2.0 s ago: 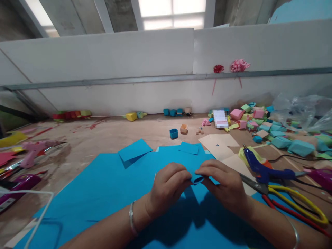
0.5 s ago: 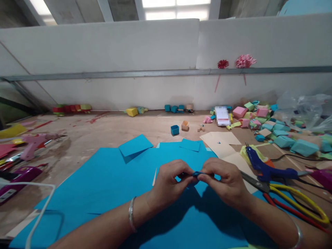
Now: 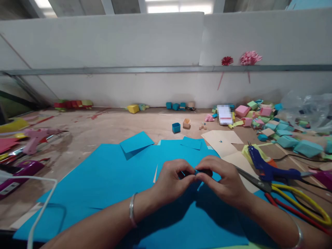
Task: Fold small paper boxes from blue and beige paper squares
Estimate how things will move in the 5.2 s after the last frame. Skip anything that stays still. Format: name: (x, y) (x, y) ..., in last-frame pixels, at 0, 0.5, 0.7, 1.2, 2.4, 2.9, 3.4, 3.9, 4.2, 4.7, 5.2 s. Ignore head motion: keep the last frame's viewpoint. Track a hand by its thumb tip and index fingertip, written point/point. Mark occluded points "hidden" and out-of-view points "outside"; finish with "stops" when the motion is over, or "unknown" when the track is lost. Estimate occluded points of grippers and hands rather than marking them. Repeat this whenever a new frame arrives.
small folded blue paper: (197, 173) (198, 184) (195, 182) (193, 180) (189, 157) (199, 167) (198, 170) (198, 172) (196, 175) (199, 173) (193, 169)
left hand: (200, 177)/(196, 178) (200, 179)/(196, 180) (199, 175)/(194, 174) (194, 165)/(190, 171) (181, 150)/(180, 156) (199, 169)/(197, 168) (199, 170)/(197, 176) (201, 171)/(198, 177) (198, 176)/(198, 180) (201, 173)/(199, 175) (194, 164)/(196, 167)
right hand: (199, 175)/(197, 173) (202, 164)/(200, 172) (201, 166)/(202, 173) (196, 172)/(204, 180) (197, 167)/(197, 160) (204, 168)/(204, 174) (204, 158)/(205, 172) (202, 160)/(205, 172) (197, 170)/(199, 175) (201, 164)/(201, 172) (202, 167)/(199, 167)

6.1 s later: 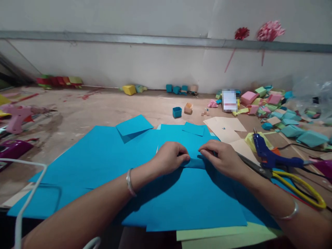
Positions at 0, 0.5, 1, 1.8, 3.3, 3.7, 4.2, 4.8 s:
small folded blue paper: (195, 161) (192, 160) (196, 161) (194, 161) (193, 160) (190, 162) (188, 174) (190, 152)
left hand: (189, 156)/(188, 160) (186, 159)/(188, 165) (185, 159)/(185, 166) (189, 164)/(187, 165) (174, 161)/(174, 166) (183, 142)/(178, 151) (194, 171)/(198, 159) (191, 148)/(193, 144)
right hand: (202, 152)/(199, 156) (197, 157)/(194, 161) (220, 162)/(219, 169) (206, 176)/(201, 175) (214, 169)/(206, 166) (204, 169)/(205, 167) (204, 164)/(203, 167) (207, 157)/(200, 155)

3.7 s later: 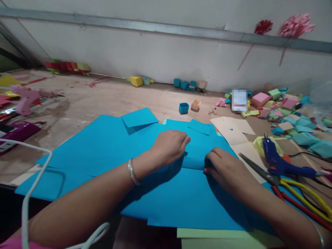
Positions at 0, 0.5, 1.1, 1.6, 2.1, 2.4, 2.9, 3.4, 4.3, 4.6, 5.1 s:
small folded blue paper: (194, 160) (191, 172) (197, 150) (197, 155) (199, 151) (200, 156) (197, 163) (195, 164) (195, 165) (198, 164) (198, 161)
left hand: (190, 139)/(183, 148) (199, 169)/(203, 158) (198, 147)/(200, 143) (203, 153)/(201, 151) (201, 151)/(197, 145) (198, 155)/(197, 146) (192, 160)/(196, 147) (193, 161)/(191, 162) (189, 160)/(190, 165) (192, 190)/(189, 168) (186, 164)/(183, 173)
right hand: (208, 169)/(210, 166) (209, 163)/(207, 167) (214, 157)/(207, 155) (211, 156)/(204, 156) (208, 152)/(213, 146) (208, 153)/(208, 141) (203, 161)/(203, 141) (202, 161)/(198, 163) (207, 169)/(205, 172) (208, 173)/(207, 177) (207, 169)/(206, 174)

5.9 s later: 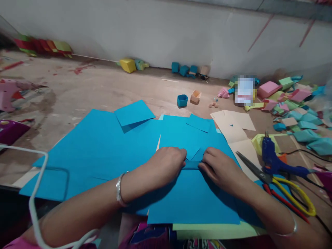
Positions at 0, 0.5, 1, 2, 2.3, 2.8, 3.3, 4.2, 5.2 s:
small folded blue paper: (193, 159) (192, 156) (191, 158) (191, 157) (191, 156) (189, 156) (189, 155) (191, 159) (192, 149)
left hand: (184, 162)/(179, 165) (179, 160)/(180, 166) (180, 162)/(178, 167) (180, 159)/(182, 160) (179, 160)/(180, 158) (179, 159)/(179, 154) (182, 159)/(183, 148) (181, 169)/(181, 165) (199, 153)/(202, 149)
right hand: (200, 164)/(206, 168) (199, 162)/(205, 166) (200, 164)/(201, 167) (199, 161)/(203, 168) (197, 160)/(201, 164) (198, 160)/(202, 165) (198, 158)/(195, 141) (203, 165)/(198, 161) (195, 173)/(189, 171)

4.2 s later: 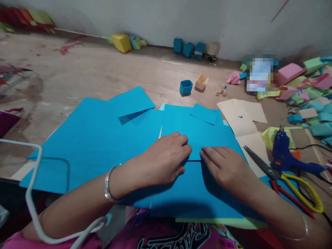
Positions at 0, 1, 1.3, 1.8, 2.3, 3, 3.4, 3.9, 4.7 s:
small folded blue paper: (195, 154) (197, 145) (208, 156) (209, 161) (208, 159) (213, 160) stops
left hand: (184, 164)/(184, 160) (205, 152)/(208, 145) (210, 166)/(212, 160) (205, 171)/(206, 165) (206, 168)/(207, 164) (214, 169)/(208, 177) (214, 169)/(206, 183) (213, 167)/(208, 182) (214, 168)/(217, 156)
right hand: (207, 161)/(201, 156) (200, 172)/(193, 169) (228, 158)/(222, 152) (217, 168)/(217, 167) (215, 166)/(216, 160) (222, 162)/(228, 167) (221, 162)/(227, 155) (220, 159)/(218, 165) (216, 162)/(214, 151)

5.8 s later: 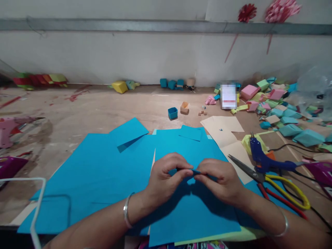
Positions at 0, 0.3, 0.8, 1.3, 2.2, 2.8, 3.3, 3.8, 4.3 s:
small folded blue paper: (194, 172) (193, 168) (193, 158) (185, 164) (194, 172) (193, 171) (192, 169) (195, 172) (197, 174)
left hand: (195, 171)/(193, 172) (190, 168)/(192, 156) (190, 165)/(182, 142) (194, 173)/(196, 166) (184, 169)/(196, 165) (184, 169)/(195, 164) (184, 170)/(194, 160) (187, 174)/(195, 162) (190, 176)/(196, 164)
right hand: (196, 176)/(197, 181) (196, 172)/(196, 172) (208, 162)/(207, 160) (192, 173)/(194, 179) (204, 171)/(199, 169) (201, 171)/(198, 171) (197, 173)/(200, 177) (198, 175)/(203, 182) (201, 175)/(207, 182)

